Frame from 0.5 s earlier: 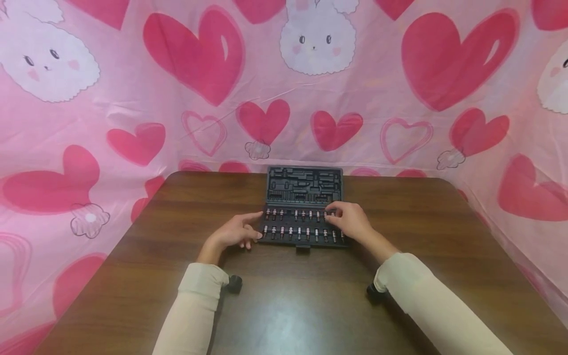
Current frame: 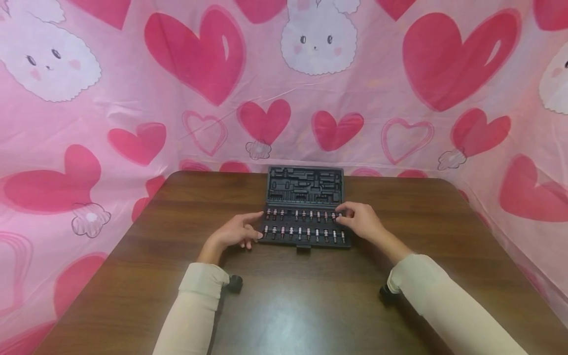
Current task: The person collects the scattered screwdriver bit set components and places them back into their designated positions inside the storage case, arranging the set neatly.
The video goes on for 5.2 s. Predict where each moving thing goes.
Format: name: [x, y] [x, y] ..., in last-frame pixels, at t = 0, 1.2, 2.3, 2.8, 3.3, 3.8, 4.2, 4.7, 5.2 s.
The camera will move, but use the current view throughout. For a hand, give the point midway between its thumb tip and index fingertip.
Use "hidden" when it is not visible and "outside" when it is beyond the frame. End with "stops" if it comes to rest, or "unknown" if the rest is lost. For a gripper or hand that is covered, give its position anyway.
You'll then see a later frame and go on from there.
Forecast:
small metal screwdriver bit: hidden [359, 225] [361, 220] [351, 217] [340, 215] [325, 214] [313, 213] [302, 211] [297, 210]
right hand: [337, 216] [357, 227] [362, 224] [352, 219] [341, 217] [326, 216] [314, 215] [302, 214] [297, 211]

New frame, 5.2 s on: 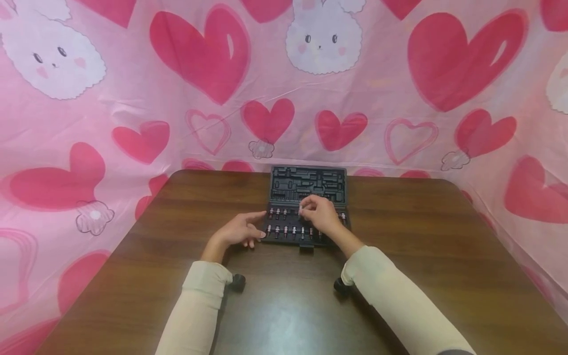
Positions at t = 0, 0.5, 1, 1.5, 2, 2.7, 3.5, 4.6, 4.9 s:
right hand: [300, 211] [297, 211] [294, 213] [294, 213] [292, 213] [291, 214] [292, 214] [323, 208] [335, 201]

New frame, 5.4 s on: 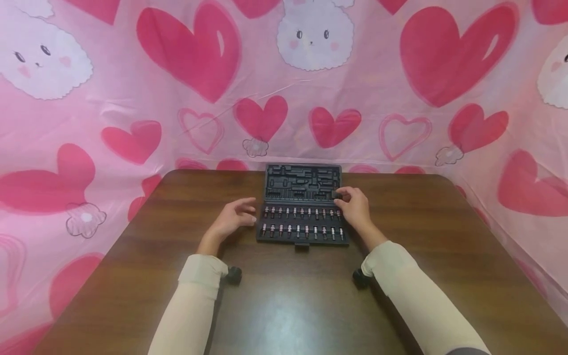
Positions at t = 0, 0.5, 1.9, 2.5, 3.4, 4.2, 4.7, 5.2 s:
left hand: [255, 209] [256, 202] [263, 184] [263, 175] [259, 170] [255, 177] [256, 180] [256, 188]
right hand: [337, 196] [341, 194] [345, 183] [347, 176] [347, 176] [348, 181] [350, 183] [349, 190]

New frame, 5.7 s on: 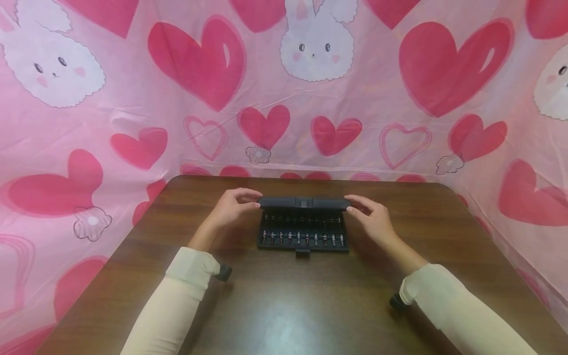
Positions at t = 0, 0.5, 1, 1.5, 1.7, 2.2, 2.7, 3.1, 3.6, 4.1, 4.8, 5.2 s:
left hand: [259, 200] [260, 206] [261, 214] [263, 215] [264, 217] [266, 219] [268, 220] [274, 223] [290, 226] [296, 227] [296, 223] [297, 222]
right hand: [348, 203] [344, 208] [340, 215] [337, 217] [336, 218] [333, 221] [329, 222] [321, 223] [311, 227] [306, 226] stops

